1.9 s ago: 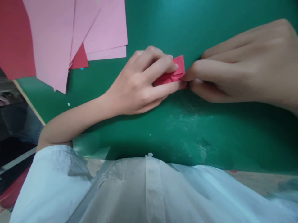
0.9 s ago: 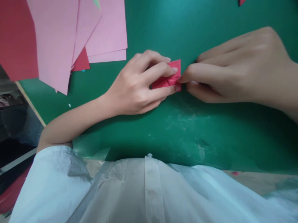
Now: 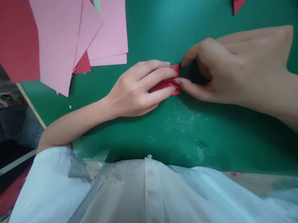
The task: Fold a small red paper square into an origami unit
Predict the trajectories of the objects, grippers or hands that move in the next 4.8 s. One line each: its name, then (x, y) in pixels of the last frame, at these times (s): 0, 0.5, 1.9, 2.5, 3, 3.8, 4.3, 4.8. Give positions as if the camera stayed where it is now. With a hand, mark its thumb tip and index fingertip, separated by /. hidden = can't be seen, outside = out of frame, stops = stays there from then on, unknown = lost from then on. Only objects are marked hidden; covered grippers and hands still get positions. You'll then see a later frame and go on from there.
left hand: (173, 94)/(173, 93) (162, 90)/(177, 62) (160, 86)/(177, 77) (160, 89)/(179, 82) (163, 90)/(178, 84) (162, 90)/(179, 83) (161, 90)/(174, 85) (160, 90)/(175, 84)
right hand: (182, 71)/(184, 57) (182, 69)/(186, 66) (182, 75)/(186, 74) (185, 75)/(178, 74) (184, 78)/(180, 78) (183, 77)/(182, 74) stops

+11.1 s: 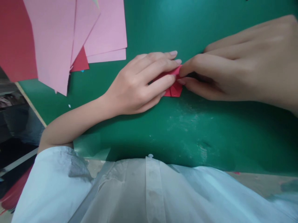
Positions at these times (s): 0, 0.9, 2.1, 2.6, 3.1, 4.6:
left hand: (164, 87)/(174, 79) (164, 88)/(176, 77) (163, 88)/(176, 78) (162, 88)/(174, 80) (164, 88)/(171, 85) (174, 90)/(179, 91)

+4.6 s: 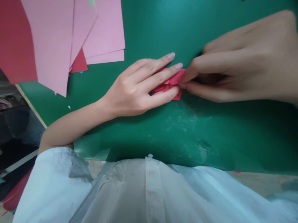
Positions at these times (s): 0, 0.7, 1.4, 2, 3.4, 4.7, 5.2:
small red folded origami paper: (171, 84) (173, 86) (171, 87) (172, 83) (163, 81) (172, 83) (173, 84)
left hand: (172, 91)/(178, 91) (172, 92)/(171, 93) (170, 89)/(171, 92) (169, 90)/(169, 91) (155, 92)/(165, 85) (161, 96)/(177, 85) (162, 97)/(177, 90)
right hand: (196, 71)/(185, 82) (183, 68)/(184, 72) (180, 67)/(177, 71) (177, 71)/(178, 55) (170, 75)/(179, 67) (178, 79)/(176, 78) (181, 83)/(173, 81)

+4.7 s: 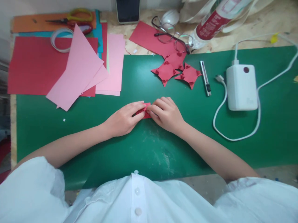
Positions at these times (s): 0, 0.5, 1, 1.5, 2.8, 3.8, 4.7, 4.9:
right hand: (148, 109)/(147, 109) (149, 112)/(145, 110) (152, 110)/(150, 110) (152, 113)/(150, 113) (152, 113)/(152, 116) (152, 113)/(150, 114) (156, 114)/(153, 115) (156, 114)/(155, 116)

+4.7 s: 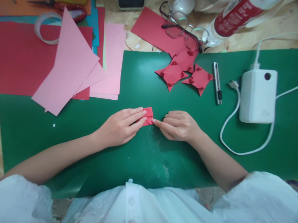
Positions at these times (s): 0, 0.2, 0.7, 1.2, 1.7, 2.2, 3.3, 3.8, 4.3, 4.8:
right hand: (157, 122)/(154, 123) (157, 122)/(155, 124) (160, 120)/(155, 120) (154, 118)/(153, 120) (154, 123)/(153, 124) (154, 118)/(155, 122) (154, 117)/(154, 120) (155, 118)/(153, 118) (152, 117)/(154, 118) (153, 116)/(155, 114)

